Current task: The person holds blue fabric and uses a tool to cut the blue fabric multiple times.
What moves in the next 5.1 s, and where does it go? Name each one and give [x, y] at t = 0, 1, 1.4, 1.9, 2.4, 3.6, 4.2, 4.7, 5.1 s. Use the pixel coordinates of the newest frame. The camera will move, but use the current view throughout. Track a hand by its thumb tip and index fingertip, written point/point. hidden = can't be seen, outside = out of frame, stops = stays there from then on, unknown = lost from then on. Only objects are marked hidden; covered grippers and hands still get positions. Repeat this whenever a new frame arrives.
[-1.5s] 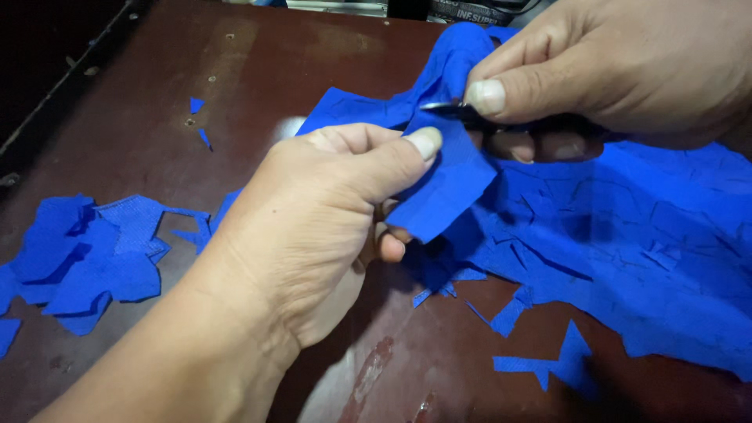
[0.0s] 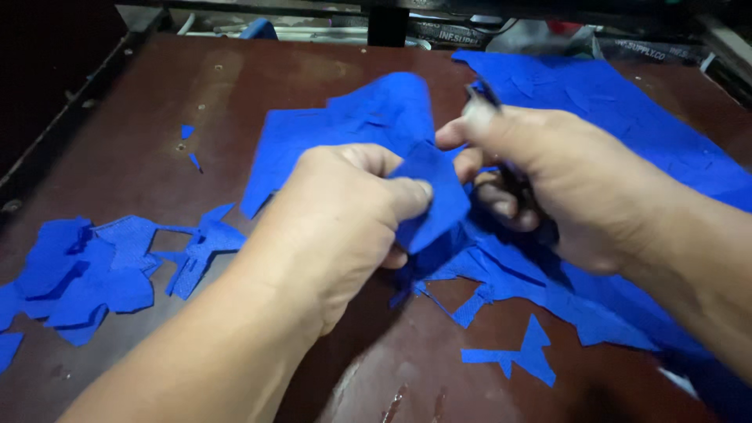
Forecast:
black thread snips: [508, 170] [551, 137] [525, 182] [508, 188] [514, 176] [489, 168] [490, 165] stops
large blue fabric sheet: [529, 229] [494, 229] stops
small blue fabric piece: [432, 197] [460, 112] [435, 116] [434, 125] [442, 129] [437, 131] [447, 136] [452, 145] [455, 149]
left hand: [423, 191]/[418, 198] [440, 121]/[432, 134] [434, 119]/[427, 121] [436, 127]/[425, 130] [439, 131]/[428, 139] [440, 132]/[422, 137] [447, 138]/[433, 148] [456, 148]/[441, 154] [461, 154]/[445, 162]
right hand: [461, 114]/[452, 151] [504, 110]/[506, 112] [521, 134]/[479, 148] [505, 137]/[465, 152] [509, 124]/[475, 139] [485, 141]/[463, 176] [488, 142]/[469, 177] [484, 143]/[490, 188] [483, 143]/[487, 179]

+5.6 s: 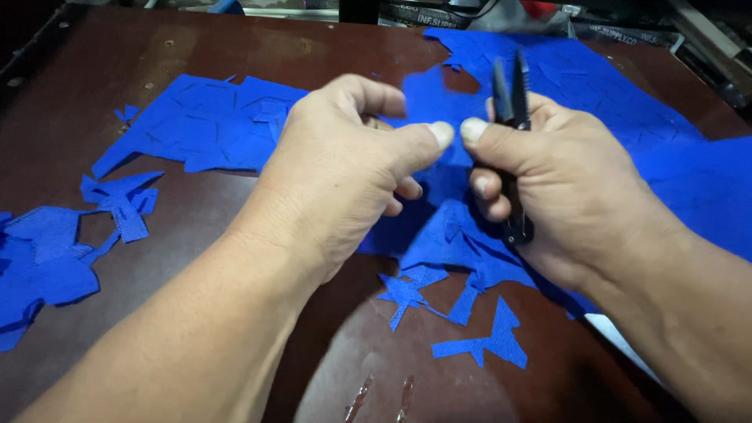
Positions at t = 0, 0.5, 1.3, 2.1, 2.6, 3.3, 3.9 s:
black thread snips: [512, 147] [491, 165] [460, 166] [461, 169] [458, 168] [461, 164] [478, 178]
small blue fabric piece: [441, 118] [393, 92] [388, 87] [391, 89] [393, 91] [401, 95] [399, 91]
left hand: [445, 138]/[419, 122] [384, 91]/[384, 105] [389, 94]/[379, 100] [390, 98]/[386, 105] [392, 101]/[386, 107] [401, 109]/[396, 113] [398, 111]/[403, 111]
right hand: [462, 128]/[493, 123] [480, 103]/[428, 138] [443, 129]/[418, 165] [440, 133]/[419, 166] [438, 135]/[423, 168] [441, 133]/[422, 168] [458, 120]/[432, 149]

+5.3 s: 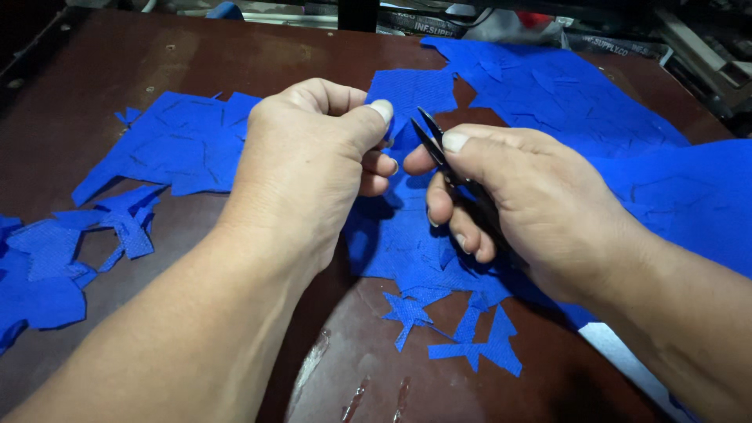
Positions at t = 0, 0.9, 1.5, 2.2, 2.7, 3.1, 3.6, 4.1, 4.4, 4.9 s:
small blue fabric piece: [408, 101] [416, 99] [415, 105] [414, 110] [414, 100] [429, 110] [417, 99] stops
left hand: [388, 102]/[380, 111] [393, 97]/[383, 115] [399, 103]/[387, 120] [397, 109]/[389, 115] [399, 108]/[390, 114] [407, 137]/[403, 128] [405, 115]/[398, 115] [406, 115]/[394, 113] [407, 118]/[395, 118] [407, 115]/[397, 119]
right hand: [446, 135]/[408, 168] [438, 138]/[416, 177] [436, 137]/[420, 176] [439, 136]/[417, 172] [449, 135]/[432, 170] [444, 132]/[447, 190] [447, 132]/[426, 171] [443, 136]/[431, 177] stops

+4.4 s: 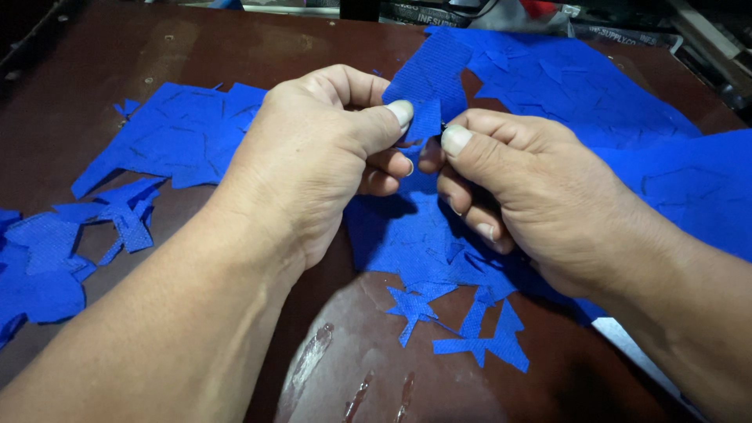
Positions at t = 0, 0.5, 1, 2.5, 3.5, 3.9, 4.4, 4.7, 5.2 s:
left hand: [412, 108]/[400, 108] [412, 104]/[402, 108] [415, 109]/[407, 114] [419, 107]/[405, 119] [422, 113]/[400, 116] [427, 106]/[400, 117] [435, 118]/[405, 140] stops
right hand: [444, 130]/[432, 171] [443, 131]/[433, 171] [444, 129]/[437, 172] [448, 127]/[448, 169] [449, 126]/[437, 168] [448, 124]/[433, 167] [452, 124]/[458, 170] [451, 123]/[441, 161] [451, 124]/[448, 165]

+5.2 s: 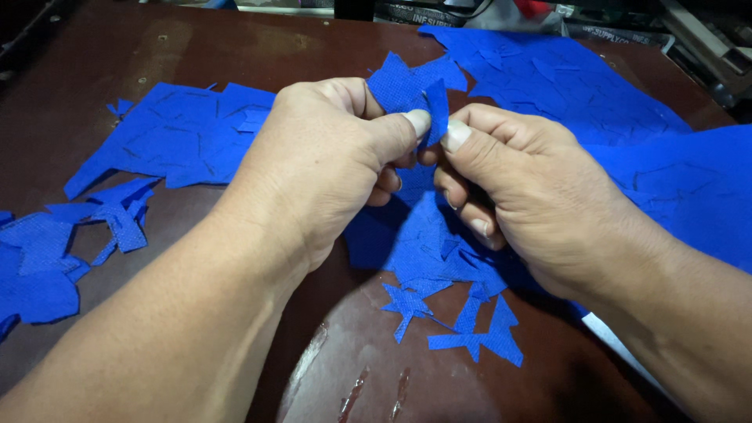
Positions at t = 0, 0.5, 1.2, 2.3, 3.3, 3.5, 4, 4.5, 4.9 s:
black thread snips: [474, 186] [475, 173] [471, 176] [468, 174] [466, 171] [467, 171] [468, 172] [487, 161] [493, 154]
small blue fabric piece: [416, 94] [396, 99] [403, 108] [418, 113] [426, 115] [428, 115] [433, 133] [394, 109] [425, 156]
left hand: [426, 114]/[400, 140] [398, 127]/[356, 118] [395, 94]/[391, 107] [400, 96]/[394, 105] [408, 113]/[400, 105] [411, 114]/[402, 107] [421, 127]/[415, 118] [388, 116]/[388, 62] [416, 139]/[425, 52]
right hand: [443, 122]/[441, 163] [453, 120]/[429, 151] [451, 124]/[424, 177] [441, 128]/[434, 174] [440, 128]/[453, 174] [441, 128]/[457, 176] [441, 125]/[446, 166] [482, 103]/[440, 134] [445, 144]/[452, 130]

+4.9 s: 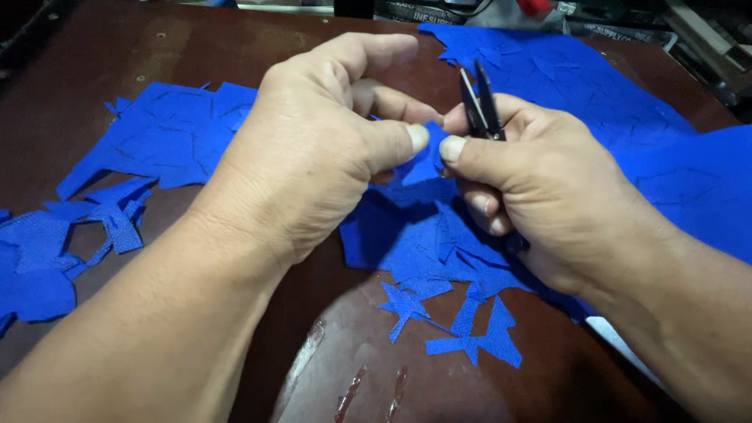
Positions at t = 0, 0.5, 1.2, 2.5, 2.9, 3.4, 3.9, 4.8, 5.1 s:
black thread snips: [491, 150] [513, 155] [511, 152] [496, 127] [531, 185] [547, 166] [555, 170] [565, 138] [571, 135]
large blue fabric sheet: [444, 215] [444, 215] [444, 215] [442, 183] [438, 190] [444, 173] [451, 170] stops
small blue fabric piece: [423, 153] [427, 133] [430, 136] hidden hidden hidden hidden hidden hidden
left hand: [413, 135]/[423, 48] [413, 128]/[412, 113] [401, 133]/[410, 116] [408, 241]/[355, 233] [371, 232]/[354, 195] [379, 203]/[356, 171] [393, 209]/[367, 169] [377, 113]/[379, 142] [380, 142]/[355, 143]
right hand: [442, 141]/[450, 127] [496, 86]/[475, 116] [526, 88]/[473, 110] [492, 121]/[470, 139] [501, 195]/[500, 184] [525, 182]/[512, 160] [543, 161]/[522, 149] [544, 133]/[533, 135] [549, 134]/[540, 132]

